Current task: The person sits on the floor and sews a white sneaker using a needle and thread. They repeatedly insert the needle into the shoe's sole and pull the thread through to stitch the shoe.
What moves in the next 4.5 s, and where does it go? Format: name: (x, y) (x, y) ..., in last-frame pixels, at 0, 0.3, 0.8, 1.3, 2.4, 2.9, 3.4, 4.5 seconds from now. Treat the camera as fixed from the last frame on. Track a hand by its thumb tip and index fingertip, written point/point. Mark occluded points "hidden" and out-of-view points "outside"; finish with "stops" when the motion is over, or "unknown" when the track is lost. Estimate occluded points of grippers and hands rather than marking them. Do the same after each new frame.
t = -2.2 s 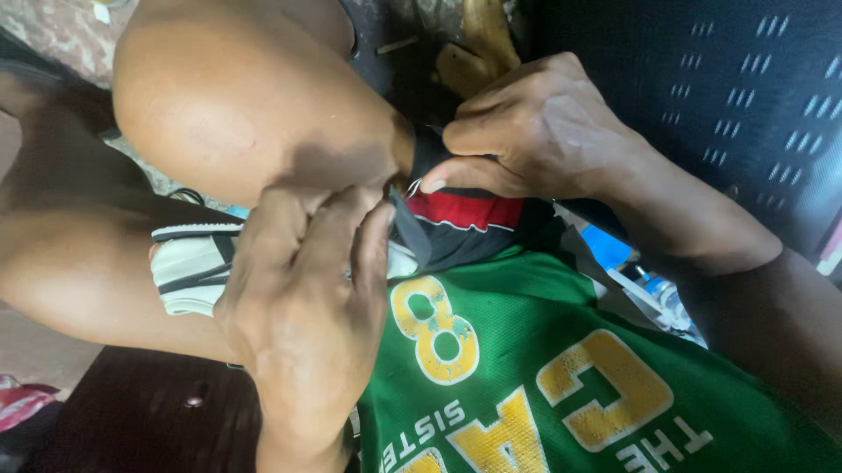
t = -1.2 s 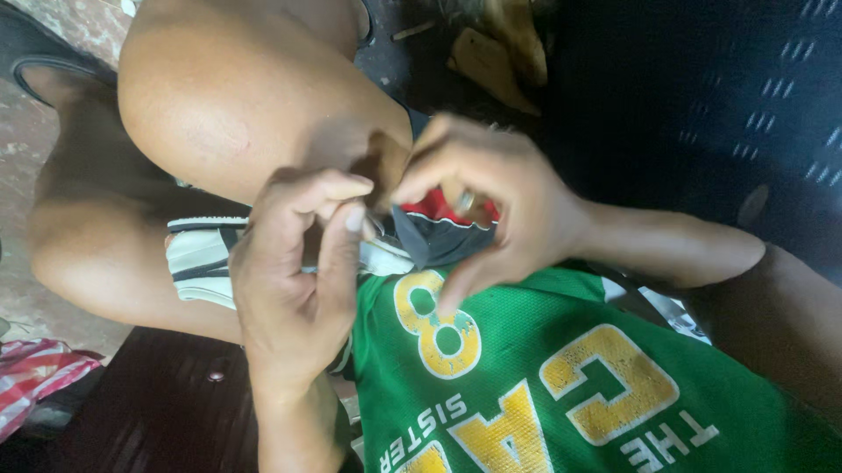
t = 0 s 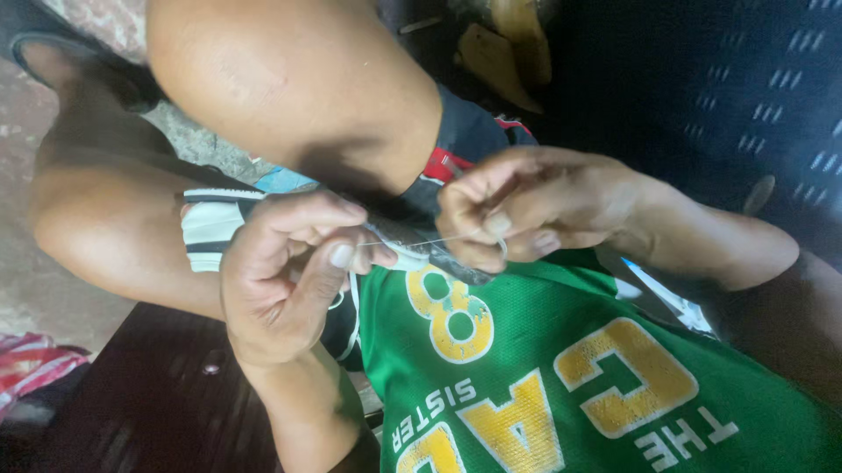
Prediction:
white sneaker with dark stripes: (243, 230) (272, 241) (288, 239) (287, 244) (329, 256) (353, 289) (357, 280) (355, 282)
stitching awl needle: (505, 119) (507, 103) (479, 207) hidden (457, 238) (474, 242) (482, 235) hidden
white sewing thread: (410, 243) (475, 220) (410, 250) (447, 165) (454, 162) (460, 167) (472, 156) (473, 149)
left hand: (354, 238)/(353, 211) (422, 245)/(435, 188) (462, 278)/(399, 153) (468, 272)/(394, 130) (336, 294)/(322, 272) (359, 313)/(350, 321) (212, 349)/(223, 364) (377, 301)/(359, 279)
right hand: (482, 240)/(498, 245) (536, 187)/(524, 222) (434, 261)/(437, 233) unknown

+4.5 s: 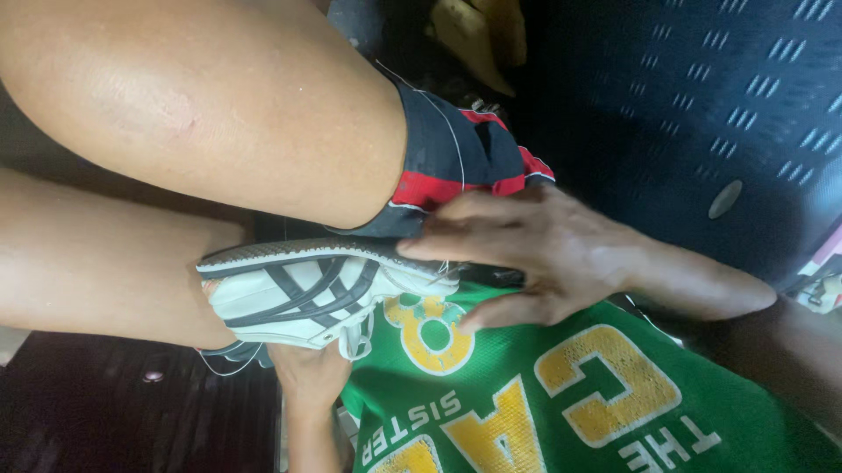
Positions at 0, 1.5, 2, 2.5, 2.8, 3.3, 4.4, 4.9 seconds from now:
white sneaker with dark stripes: (326, 292) (321, 276) (292, 289) (287, 274) (300, 264) (302, 261) (327, 252) (334, 243)
stitching awl needle: hidden hidden (399, 309) (403, 283) hidden hidden hidden hidden
white sewing thread: (457, 151) (457, 258) (414, 179) (414, 179) (414, 179) (414, 179) (174, 362) (215, 368)
left hand: (352, 311)/(331, 288) (401, 342)/(366, 289) (366, 308)/(322, 265) (376, 309)/(333, 267) (392, 302)/(358, 272) (391, 290)/(402, 266) (127, 385)/(129, 387) (248, 342)/(234, 341)
right hand: (470, 325)/(422, 235) (473, 221)/(447, 242) (455, 338)/(406, 325) (475, 322)/(394, 303) (477, 299)/(409, 265) (459, 285)/(408, 259) (473, 223)/(447, 225) (483, 222)/(452, 222)

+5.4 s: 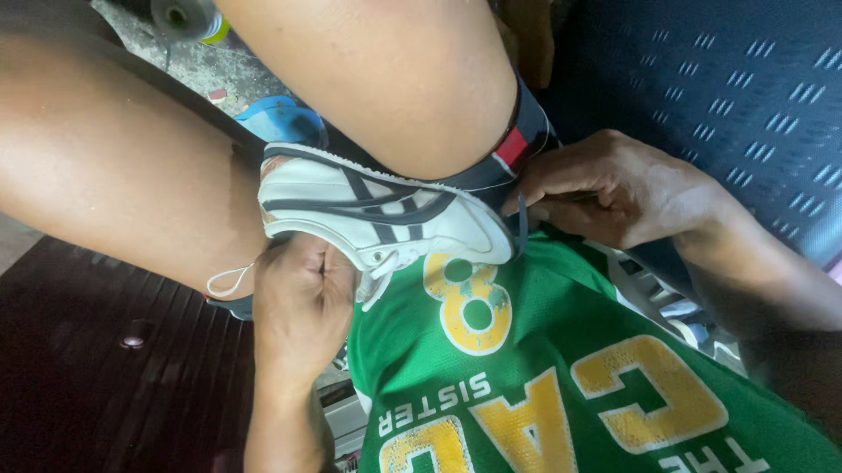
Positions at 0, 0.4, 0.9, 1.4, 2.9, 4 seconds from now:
white sneaker with dark stripes: (382, 214) (377, 214) (376, 225) (381, 237) (377, 222) (370, 200)
white sewing thread: (230, 279) (513, 174) (527, 160) (526, 160) (541, 142) (598, 128)
left hand: (342, 237)/(343, 250) (380, 244)/(382, 219) (385, 252)/(385, 221) (388, 258)/(384, 226) (384, 253)/(382, 209) (517, 196)/(514, 184)
right hand: (543, 210)/(511, 211) (533, 222)/(505, 214) (537, 253)/(500, 227) (533, 236)/(509, 224) (515, 227)/(540, 217) (532, 223)/(589, 193)

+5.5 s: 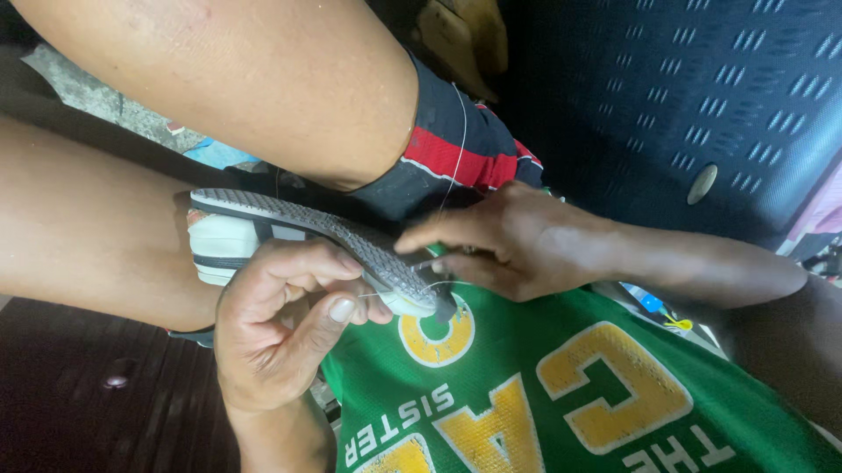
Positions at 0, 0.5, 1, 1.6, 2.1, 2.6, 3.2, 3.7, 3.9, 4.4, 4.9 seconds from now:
white sneaker with dark stripes: (316, 243) (292, 251) (288, 232) (291, 233) (289, 236) (332, 253) (345, 279) (339, 304) (334, 308) (330, 294) (325, 288)
stitching awl needle: (428, 263) (505, 215) (458, 252) hidden hidden (463, 242) (466, 245) (468, 247) (463, 250) hidden hidden
white sewing thread: (408, 289) (450, 272) (427, 284) (438, 191) (433, 169) (439, 157) (423, 167) (441, 167) (269, 398) (213, 379) (453, 164)
left hand: (347, 304)/(338, 271) (390, 289)/(404, 237) (446, 310)/(408, 183) (459, 291)/(375, 144) (431, 292)/(392, 187) (314, 300)/(306, 274) (349, 323)/(342, 299) (312, 381)/(322, 370) (232, 411)/(263, 419) (199, 388)/(199, 433) (318, 338)/(310, 330)
right hand: (448, 273)/(412, 246) (481, 269)/(484, 267) (441, 302)/(449, 283) (544, 147)/(518, 108) (469, 272)/(429, 234) (425, 300)/(387, 214) (455, 289)/(415, 241) (468, 293)/(423, 258) (456, 300)/(411, 263) (443, 281)/(406, 249) (437, 274)/(405, 240)

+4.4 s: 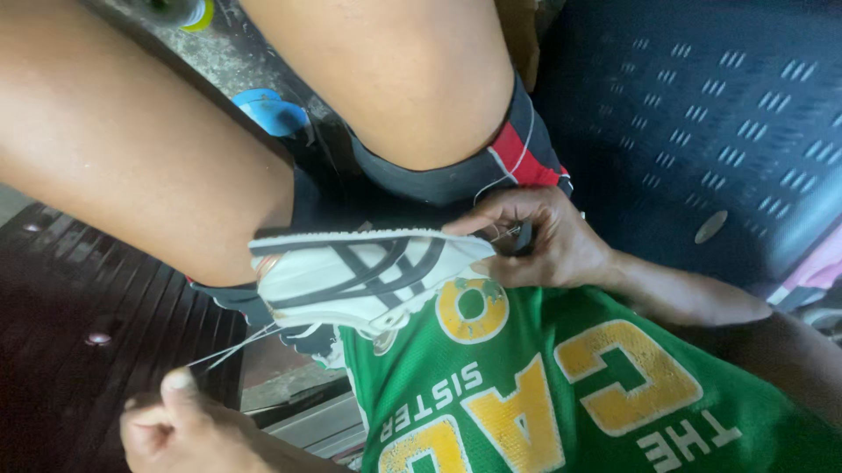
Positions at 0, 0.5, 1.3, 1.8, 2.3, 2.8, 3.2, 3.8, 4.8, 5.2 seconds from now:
white sneaker with dark stripes: (368, 276) (365, 268) (358, 272) (363, 266) (361, 280) (366, 262) (333, 261) (303, 272) (302, 261) (314, 252)
stitching awl needle: hidden hidden hidden (526, 240) (507, 203) (503, 199) (469, 242) (427, 296) (421, 283) hidden
white sewing thread: (237, 347) (513, 167) (513, 182) (547, 154) (551, 137) (554, 140) (502, 208) (520, 160) stops
left hand: (208, 357)/(203, 404) (348, 318)/(341, 309) (380, 300)/(368, 275) (378, 300)/(378, 278) (388, 325)/(384, 296) (437, 338)/(422, 288) (410, 307)/(374, 263) (396, 299)/(355, 258) (396, 294)/(353, 253) (414, 302)/(376, 259)
right hand: (480, 277)/(450, 242) (476, 269)/(452, 232) (554, 296)/(505, 187) (533, 251)/(534, 245) (495, 236)/(508, 257) (495, 239)/(509, 250) (550, 179)/(524, 183) (476, 345)/(425, 325) (518, 349)/(404, 304) (500, 296)/(436, 265)

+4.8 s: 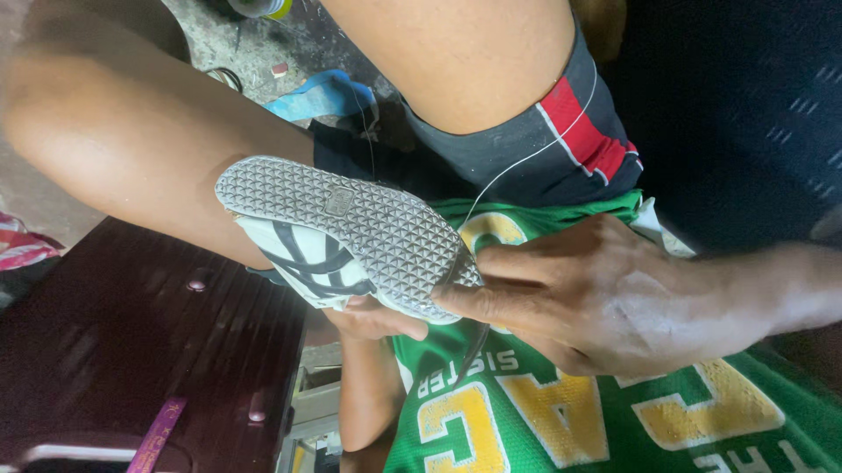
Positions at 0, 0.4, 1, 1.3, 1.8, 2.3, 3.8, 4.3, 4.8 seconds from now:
white sneaker with dark stripes: (342, 239) (353, 231) (364, 220) (369, 225) (379, 215) (388, 205) (414, 209) (425, 122) (448, 167)
white sewing thread: (533, 155) (533, 155) (533, 155) (533, 155) (533, 155) (320, 279) hidden hidden hidden
left hand: (434, 275)/(393, 233) (452, 284)/(414, 240) (470, 257)/(459, 235) (475, 253)/(472, 237) (494, 243)/(481, 227) (305, 273)/(299, 266) (417, 250)/(415, 211) (406, 200)/(396, 167) (451, 210)/(443, 187)
right hand: (556, 342)/(436, 287) (540, 285)/(471, 250) (550, 257)/(503, 230) (553, 254)/(502, 227) (531, 259)/(521, 231) (556, 210)/(524, 203) (569, 212)/(533, 205) (513, 100)/(512, 116) unknown

